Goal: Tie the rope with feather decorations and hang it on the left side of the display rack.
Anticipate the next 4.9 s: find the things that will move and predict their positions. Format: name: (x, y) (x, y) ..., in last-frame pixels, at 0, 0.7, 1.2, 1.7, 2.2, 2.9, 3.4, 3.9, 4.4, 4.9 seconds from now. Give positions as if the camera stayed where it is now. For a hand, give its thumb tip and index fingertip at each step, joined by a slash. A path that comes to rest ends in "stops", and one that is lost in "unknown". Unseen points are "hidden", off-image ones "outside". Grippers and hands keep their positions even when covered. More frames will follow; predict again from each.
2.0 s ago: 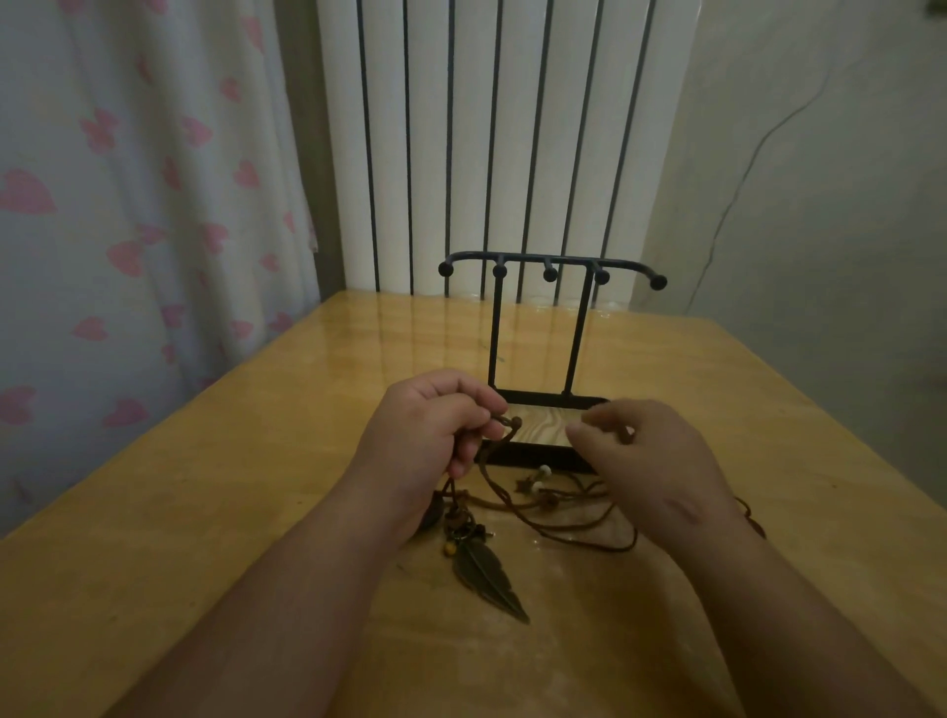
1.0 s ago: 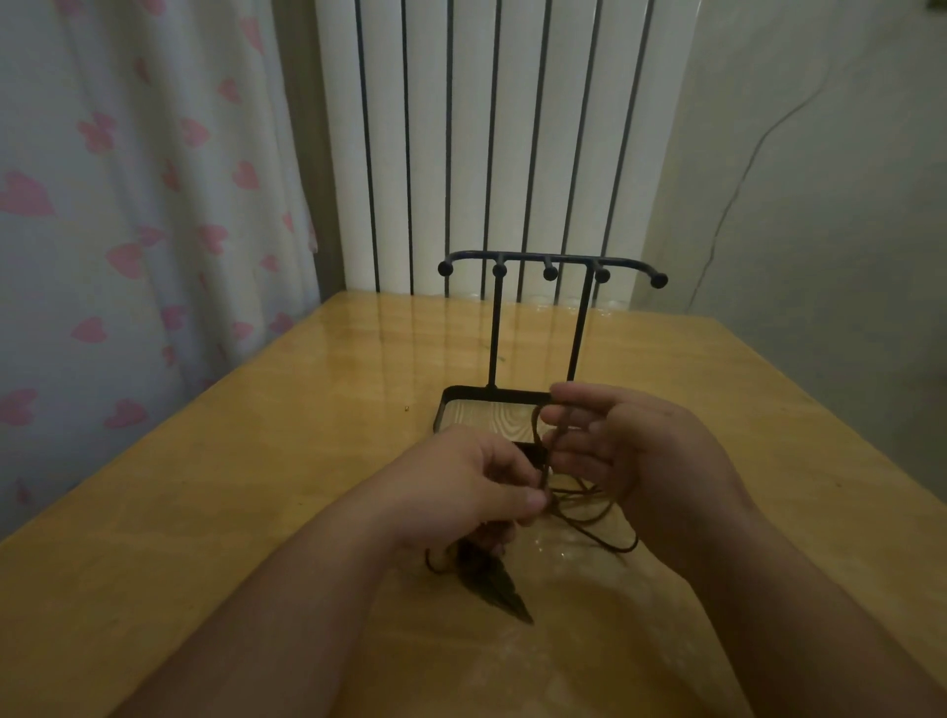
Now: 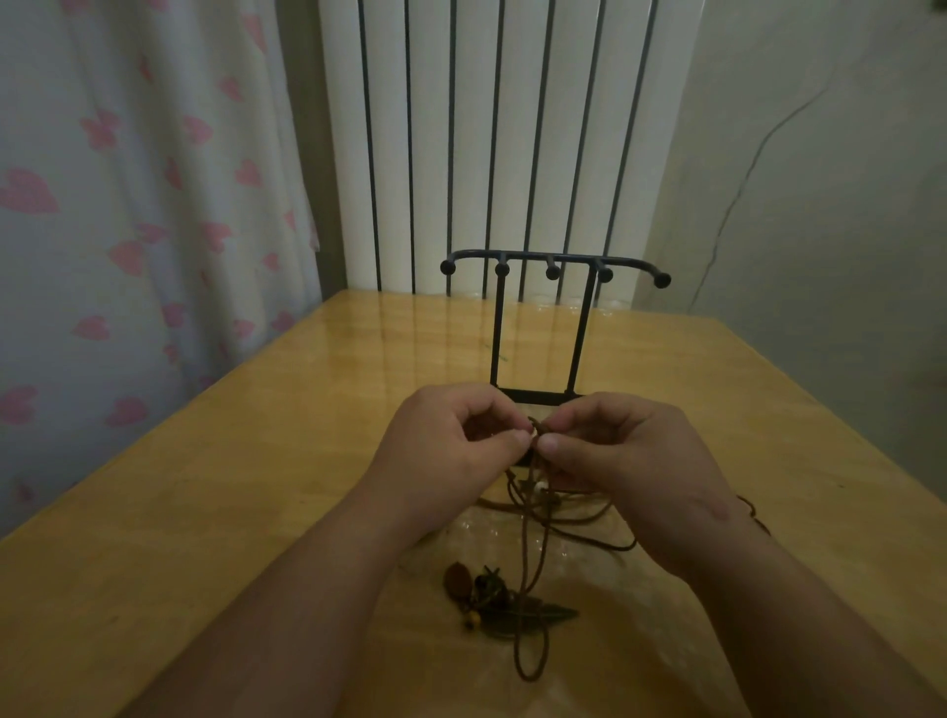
brown cord necklace with feather pendant: (527, 577) (528, 579) (529, 579) (510, 581) (504, 582) (505, 582) (504, 583) (507, 585) (510, 584) (508, 541)
left hand: (527, 432)/(538, 431) (528, 428)/(537, 432) (529, 441)/(531, 449) (526, 449)/(528, 460) (533, 458)/(535, 468) (530, 450)/(531, 464) (531, 451)/(532, 464) (526, 448)/(530, 464) (532, 435)/(539, 456) (514, 421)/(526, 440)
right hand: (541, 442)/(539, 429) (533, 443)/(530, 444) (532, 450)/(525, 454) (531, 462)/(532, 469) (521, 471)/(536, 477) (520, 462)/(529, 464) (519, 464)/(530, 466) (522, 459)/(534, 462) (531, 456)/(536, 457) (579, 415)/(575, 424)

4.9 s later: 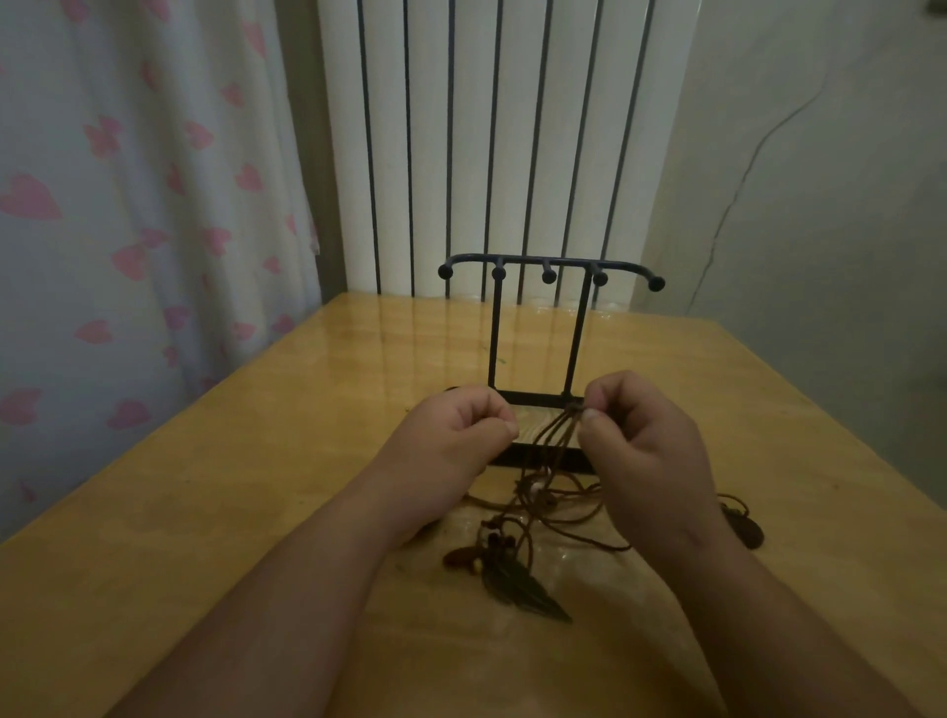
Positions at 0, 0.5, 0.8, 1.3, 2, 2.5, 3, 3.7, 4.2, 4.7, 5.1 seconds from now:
brown cord necklace with feather pendant: (507, 540) (498, 537) (498, 536) (499, 536) (499, 537) (499, 535) (498, 536) (501, 537) (497, 531) (513, 503) (494, 512)
left hand: (514, 423)/(525, 442) (532, 425)/(538, 439) (527, 436)/(533, 453) (524, 438)/(526, 452) (522, 431)/(536, 452) (523, 427)/(532, 442) (508, 415)/(523, 436) (508, 427)/(529, 416) (477, 412)/(496, 421) (472, 393)/(488, 402) (504, 420)/(518, 429)
right hand: (577, 417)/(573, 426) (544, 436)/(536, 447) (538, 441)/(533, 444) (535, 445)/(531, 440) (539, 449)/(542, 452) (537, 443)/(535, 448) (550, 411)/(534, 422) (548, 419)/(547, 390) (566, 437)/(550, 417) (595, 403)/(588, 426) (598, 393)/(585, 388)

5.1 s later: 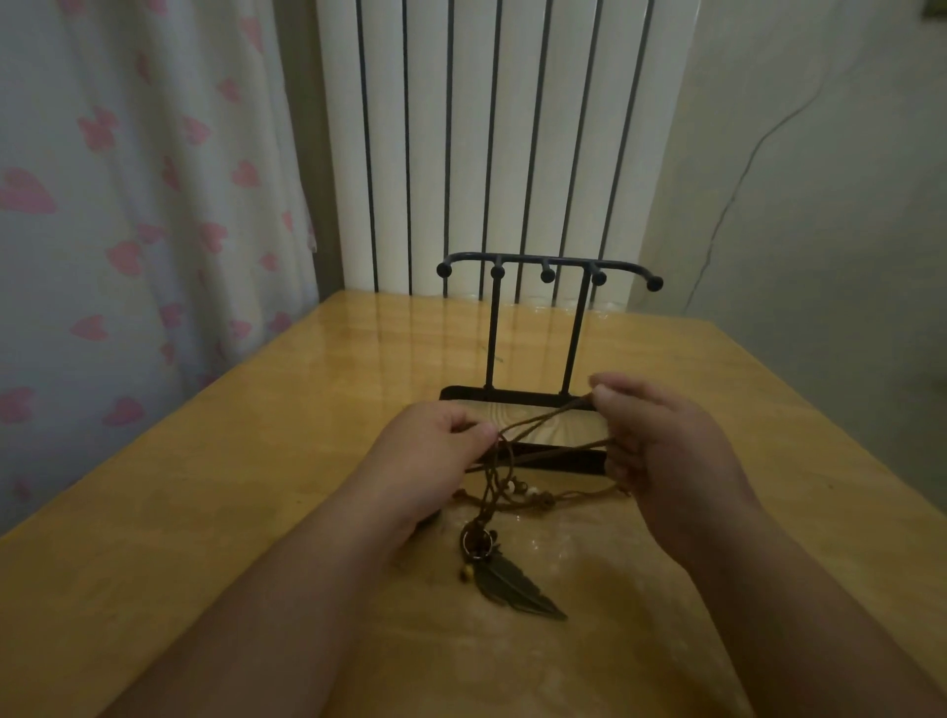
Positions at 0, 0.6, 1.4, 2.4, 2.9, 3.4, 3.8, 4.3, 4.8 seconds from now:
brown cord necklace with feather pendant: (488, 511) (484, 521) (493, 515) (513, 507) (534, 499) (591, 395) (536, 422) (522, 433) (532, 422)
left hand: (499, 418)/(513, 428) (512, 424)/(520, 453) (481, 403)/(483, 446) (505, 420)/(527, 451) (493, 388)/(508, 420) (446, 437)/(457, 445) (456, 378)/(476, 370) (463, 372)/(473, 348) (454, 370)/(462, 357)
right hand: (593, 392)/(581, 387) (523, 453)/(506, 439) (605, 406)/(592, 393) (598, 410)/(592, 379) (519, 440)/(507, 454) (706, 372)/(705, 379) (619, 390)/(593, 403) (517, 440)/(506, 432) (550, 418)/(534, 430)

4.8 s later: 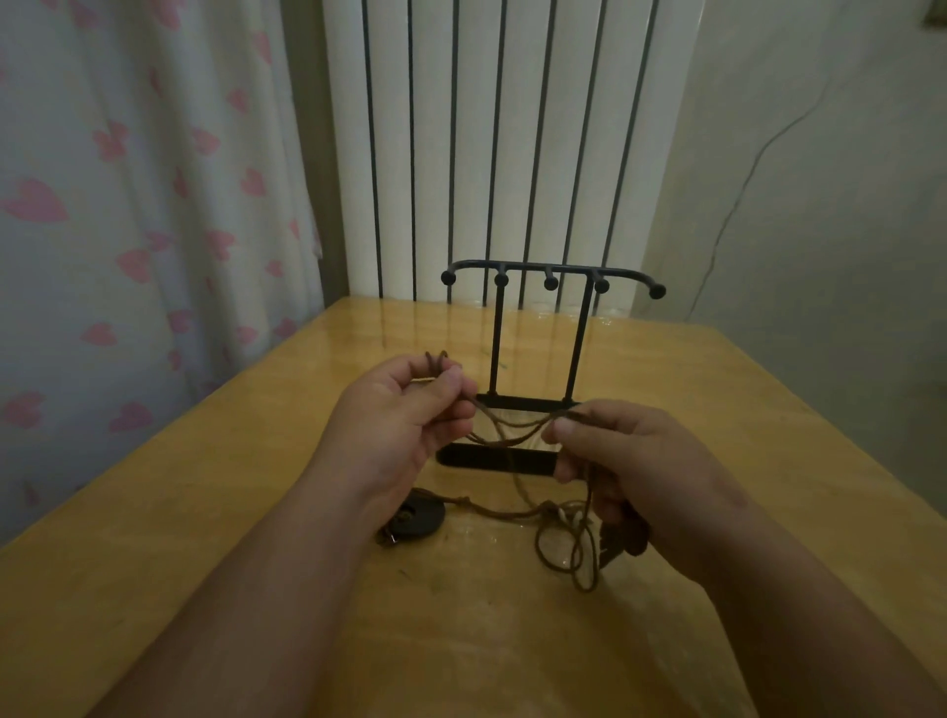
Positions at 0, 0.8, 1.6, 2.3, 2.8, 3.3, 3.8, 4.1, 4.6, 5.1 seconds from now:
brown cord necklace with feather pendant: (536, 429) (542, 418) (595, 413) (603, 430) (592, 392) (567, 338) (563, 288) (570, 290) (582, 289) (594, 239)
left hand: (458, 377)/(466, 364) (473, 371)/(487, 366) (465, 426)/(470, 426) (554, 541)/(556, 522) (462, 413)/(473, 398) (394, 335)/(390, 310) (418, 277)/(428, 235) (432, 267)/(448, 229) (436, 284)/(456, 244) (442, 288)/(456, 247)
right hand: (553, 425)/(537, 437) (535, 428)/(521, 453) (633, 364)/(606, 366) (637, 368)/(616, 369) (659, 357)/(636, 365) (639, 313)/(616, 323) (652, 276)/(632, 280) (657, 278)/(637, 285) (679, 252)/(654, 258) (695, 173)/(677, 182)

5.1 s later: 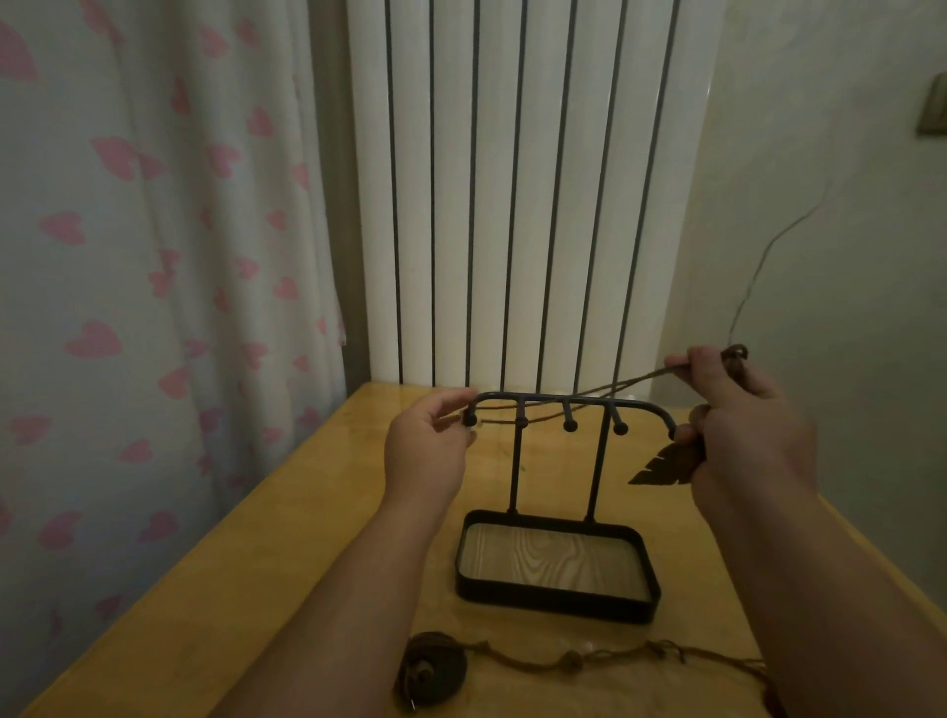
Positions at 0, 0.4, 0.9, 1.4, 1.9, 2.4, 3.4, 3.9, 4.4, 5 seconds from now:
brown cord necklace with feather pendant: (610, 389) (611, 380) (611, 362) (611, 386) (639, 456) (571, 485) (665, 475) (742, 442) (738, 375) (688, 439)
left hand: (463, 421)/(476, 385) (475, 417)/(485, 392) (477, 411)/(486, 390) (475, 414)/(483, 393) (475, 414)/(482, 390) (479, 471)/(488, 454) (613, 452)/(630, 431) (656, 587)/(658, 573) (588, 581)/(566, 587) (517, 553)/(508, 567)
right hand: (704, 342)/(687, 347) (697, 324)/(675, 341) (701, 310)/(687, 321) (694, 341)/(680, 354) (735, 477)/(701, 482) (556, 491)/(537, 502) (749, 412)/(728, 414) (770, 365)/(758, 360) (819, 383)/(801, 379) (771, 498)/(751, 491)

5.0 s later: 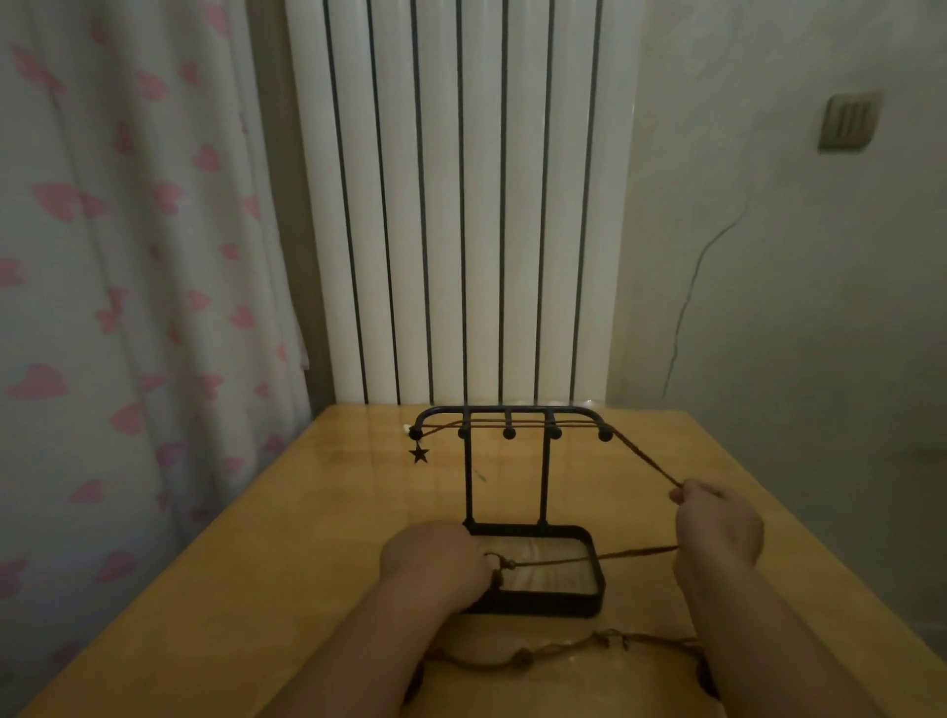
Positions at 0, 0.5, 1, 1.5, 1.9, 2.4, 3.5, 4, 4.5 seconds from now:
brown cord necklace with feather pendant: (621, 440) (504, 494) (472, 444) (490, 423) (522, 413) (525, 400) (522, 419) (520, 429) (524, 427)
left hand: (470, 560)/(462, 575) (367, 459)/(364, 454) (334, 375)/(342, 359) (473, 362)/(488, 353) (449, 376)/(457, 343) (498, 408)/(511, 394) (421, 395)/(433, 389) (420, 405)/(434, 397) (425, 435)/(435, 403)
right hand: (697, 488)/(681, 483) (594, 507)/(587, 505) (622, 460)/(621, 449) (488, 367)/(512, 314) (529, 349)/(529, 340) (563, 329)/(560, 318) (565, 337)/(568, 326) (585, 362)/(596, 347) (596, 379)/(610, 368)

